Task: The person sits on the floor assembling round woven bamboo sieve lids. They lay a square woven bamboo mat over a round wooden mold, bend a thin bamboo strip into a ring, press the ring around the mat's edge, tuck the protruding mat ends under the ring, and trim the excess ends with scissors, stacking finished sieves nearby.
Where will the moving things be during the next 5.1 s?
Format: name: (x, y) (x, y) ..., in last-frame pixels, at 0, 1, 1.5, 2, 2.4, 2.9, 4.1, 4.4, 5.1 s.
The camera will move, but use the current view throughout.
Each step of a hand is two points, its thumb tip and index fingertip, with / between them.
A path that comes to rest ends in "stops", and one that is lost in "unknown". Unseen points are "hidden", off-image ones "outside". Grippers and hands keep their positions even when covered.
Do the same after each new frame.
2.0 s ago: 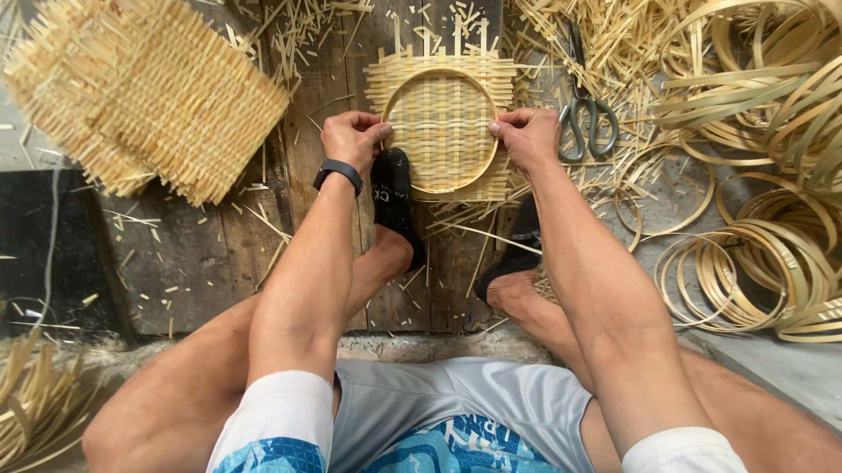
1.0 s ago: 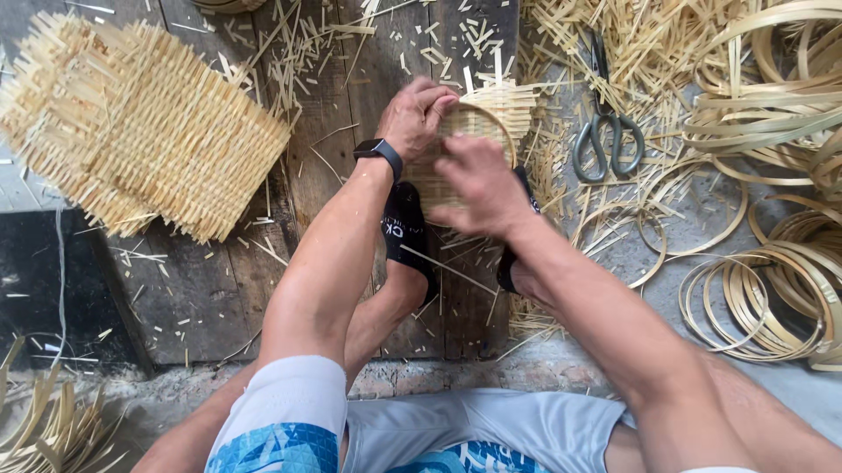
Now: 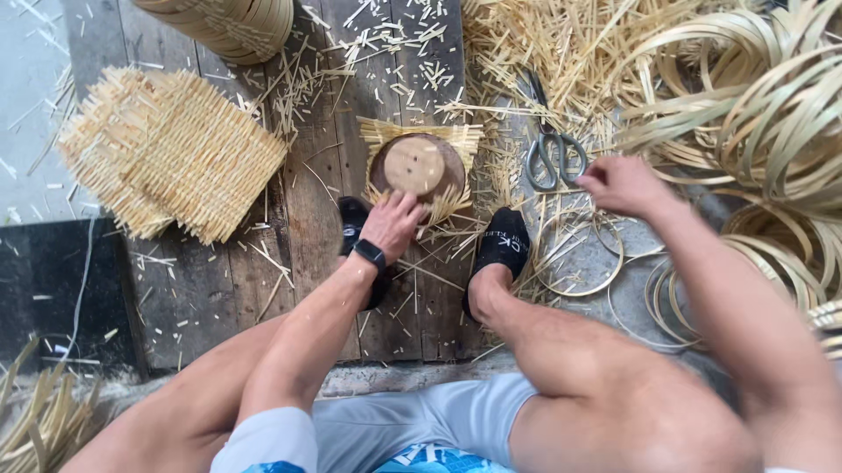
woven bamboo mat: (421, 171) (439, 177) (436, 194) (436, 190) (429, 170) (432, 174) (430, 176) (431, 185) (424, 184)
round wooden mold: (417, 168) (434, 187) (432, 204) (434, 193) (430, 172) (432, 176) (431, 179) stops
large metal scissors: (547, 134) (547, 134) (547, 134) (537, 160) (537, 170) (528, 202) (496, 162) (501, 163) (492, 162)
left hand: (408, 223)/(421, 203) (435, 171)/(404, 145) (434, 174)/(433, 153) (436, 182)/(401, 148) (448, 201)/(420, 139) (467, 198)/(420, 149) (458, 205)/(445, 148) (445, 221)/(459, 168) (439, 223)/(437, 159)
right hand: (578, 180)/(589, 181) (514, 174)/(522, 165) (466, 190)/(479, 182) (512, 186)/(538, 174) (536, 210)/(562, 190) (520, 236)/(546, 235) (523, 186)/(538, 170) (529, 173)/(542, 175) (522, 179)/(530, 171)

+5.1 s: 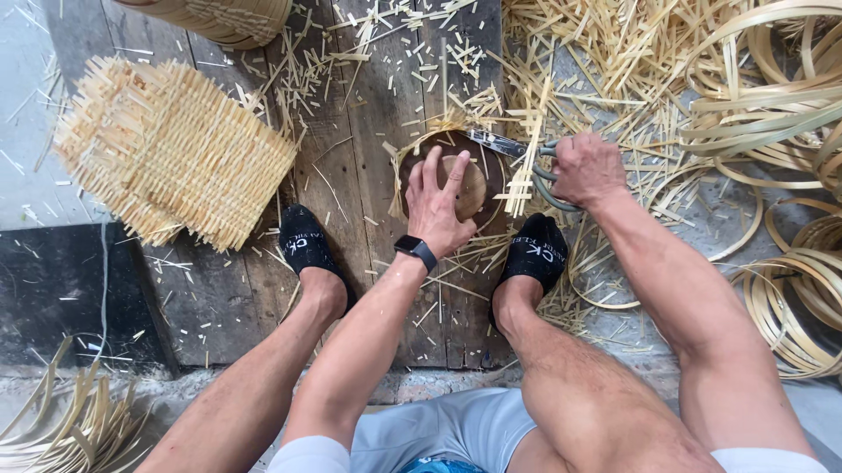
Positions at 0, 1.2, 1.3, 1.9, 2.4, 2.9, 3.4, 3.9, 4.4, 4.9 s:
woven bamboo mat: (450, 181) (448, 183) (450, 184) (454, 187) (450, 193) (451, 197) (462, 201) (461, 199) (458, 190) (441, 170)
thin bamboo ring: (451, 181) (448, 184) (450, 186) (455, 187) (450, 193) (451, 197) (462, 201) (461, 199) (458, 190) (444, 172)
round wooden mold: (453, 181) (450, 185) (451, 187) (455, 189) (451, 195) (448, 201) (459, 203) (460, 200) (457, 188) (465, 175)
large metal scissors: (529, 155) (528, 159) (529, 158) (523, 151) (518, 154) (609, 109) stops
left hand: (466, 223)/(465, 154) (455, 231)/(470, 165) (453, 233)/(474, 169) (466, 229)/(478, 166) (436, 233)/(483, 190) (440, 149)/(428, 142) (448, 137)/(439, 131) (415, 190)/(413, 186) (438, 224)/(439, 221) (428, 195)/(428, 167)
right hand: (562, 167)/(571, 158) (566, 160)/(569, 159) (563, 167)/(572, 153) (568, 172)/(566, 152) (552, 167)/(566, 160) (549, 177)/(557, 176) (507, 195)/(516, 192) (510, 200)/(511, 199) (496, 212)/(498, 219) (451, 200)/(495, 146)

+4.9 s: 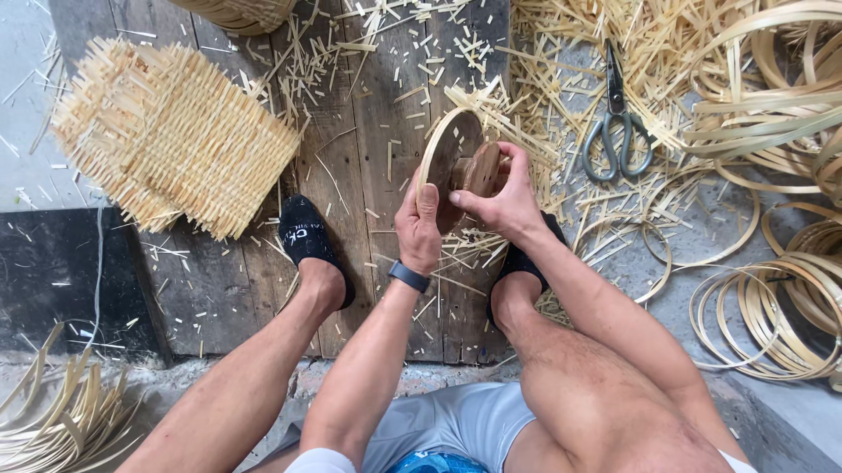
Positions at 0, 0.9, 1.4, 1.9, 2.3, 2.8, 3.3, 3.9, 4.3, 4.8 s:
woven bamboo mat: (445, 164) (386, 134) hidden hidden hidden hidden hidden hidden hidden hidden
thin bamboo ring: (447, 167) (386, 134) hidden hidden hidden hidden hidden hidden hidden hidden
round wooden mold: (467, 171) (506, 199) (471, 171) (474, 170) (454, 156) (448, 152) (448, 152) hidden hidden hidden
woven bamboo mat: (210, 142) (210, 142) (210, 142) (210, 142) (193, 123) (187, 117) (144, 116) (442, 155) (441, 162) (445, 167)
right hand: (454, 195)/(498, 143) (525, 223)/(518, 195) (515, 202)/(502, 197) (516, 200)/(504, 193) (492, 190)/(481, 197) (487, 201)/(477, 205) (486, 201)/(478, 206) (498, 164)/(505, 161) (495, 175)/(502, 178) (651, 247)/(668, 239)

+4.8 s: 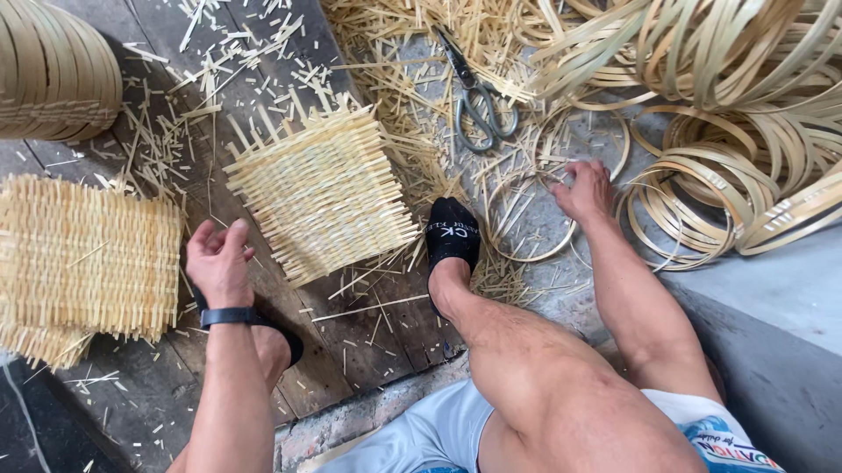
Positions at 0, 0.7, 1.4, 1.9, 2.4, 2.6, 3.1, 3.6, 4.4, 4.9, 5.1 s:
woven bamboo mat: (322, 191) (322, 191) (322, 191) (322, 191) (322, 191) (322, 191) (322, 191) (322, 191) (322, 191) (314, 176) (320, 165)
thin bamboo ring: (530, 217) (406, 125) (360, 179) (353, 191) (324, 175) (316, 156) (325, 165) (338, 174) (341, 170) (337, 177) (347, 171)
left hand: (240, 226)/(212, 222) (271, 119)/(322, 130) (222, 146)/(236, 186) (227, 152)/(259, 178) (215, 165)/(243, 187) (212, 180)/(246, 188) (247, 191)/(248, 182) (282, 191)/(273, 189) (285, 188)/(275, 186) (285, 163)/(269, 152) (311, 135)/(309, 122)
right hand: (554, 181)/(565, 168) (462, 256)/(463, 249) (380, 70)/(404, 135) (380, 96)/(403, 146) (373, 118)/(377, 141) (371, 130)/(364, 130) (374, 141)/(366, 122) (379, 144)/(374, 133) (382, 141)/(383, 130) (351, 200)/(336, 145) (338, 245)/(306, 185)

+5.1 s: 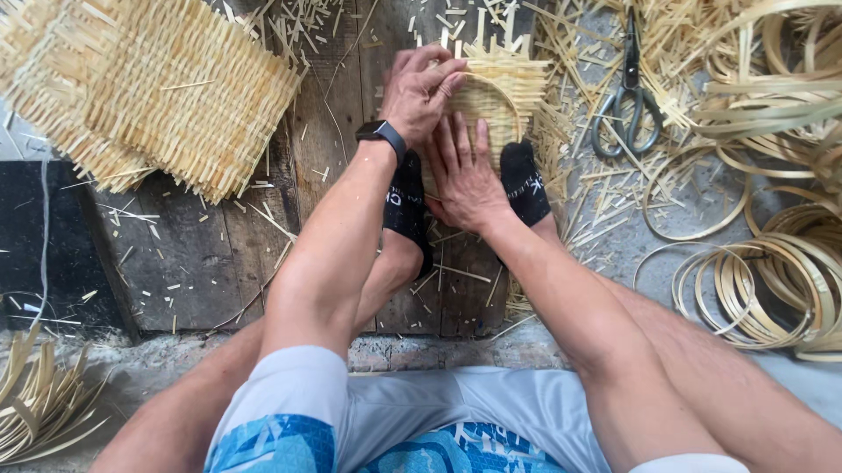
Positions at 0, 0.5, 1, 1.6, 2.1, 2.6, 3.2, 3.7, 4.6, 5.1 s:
round wooden mold: hidden hidden hidden (456, 136) (465, 136) (455, 146) (468, 147) stops
large metal scissors: (629, 89) (629, 89) (629, 89) (628, 88) (602, 151) (528, 172) (549, 147) (557, 139) (545, 132) (535, 129)
woven bamboo mat: (471, 121) (460, 138) (459, 138) (461, 128) (469, 125) (460, 139) (474, 146) stops
thin bamboo ring: (463, 131) (460, 143) (455, 137) hidden hidden (456, 146) (468, 147) stops
left hand: (457, 81)/(460, 66) (456, 70)/(457, 70) (457, 95)/(445, 72) (446, 175)/(450, 153) (487, 179)/(488, 106) (479, 180)/(462, 115) (488, 185)/(488, 124) (478, 188)/(491, 130) (460, 189)/(489, 135) (481, 184)/(470, 119)
right hand: (425, 199)/(429, 129) (469, 85)/(474, 77) (587, 55)/(588, 81) (596, 135)/(620, 111) (575, 186)/(584, 178) (507, 190)/(517, 211) (555, 169)/(579, 154) (559, 155)/(590, 148) (550, 159)/(583, 133) (557, 145)/(579, 136)

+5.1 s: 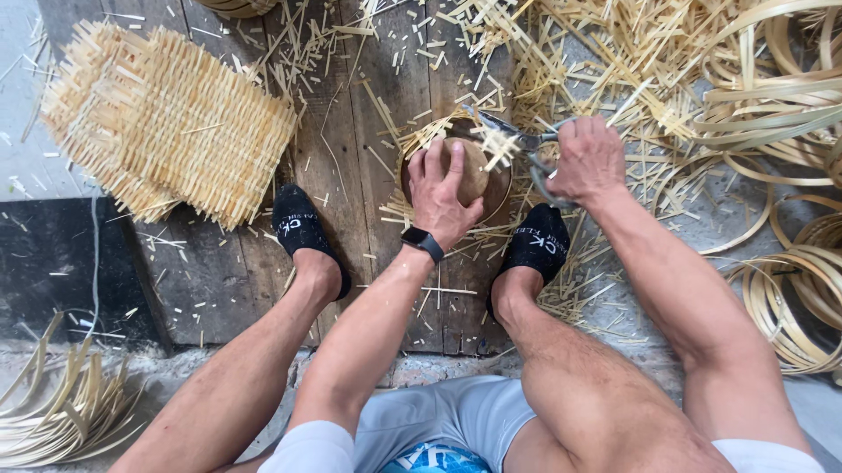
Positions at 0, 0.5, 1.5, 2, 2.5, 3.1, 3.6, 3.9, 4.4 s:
round wooden mold: (457, 171) (451, 173) (454, 172) (452, 176) (450, 180) (457, 190) (464, 190) (462, 190) (463, 166)
large metal scissors: (530, 145) (539, 151) (529, 145) (525, 141) (535, 143) (612, 102) stops
woven bamboo mat: (455, 171) (449, 171) (454, 170) (452, 174) (453, 179) (456, 186) (463, 187) (459, 187) (463, 166)
thin bamboo ring: (457, 171) (451, 173) (454, 172) (452, 176) (453, 179) (456, 186) (463, 187) (459, 187) (463, 166)
left hand: (476, 202)/(457, 140) (468, 213)/(462, 149) (480, 211)/(465, 139) (466, 221)/(484, 159) (435, 230)/(486, 187) (437, 129)/(432, 131) (441, 129)/(433, 126) (413, 184)/(409, 180) (430, 201)/(434, 202)
right hand: (558, 159)/(582, 149) (573, 155)/(582, 154) (547, 162)/(580, 145) (556, 159)/(577, 145) (574, 159)/(577, 155) (504, 176)/(513, 166) (507, 176)/(513, 177) (505, 191)/(507, 191) (504, 193)/(502, 195)

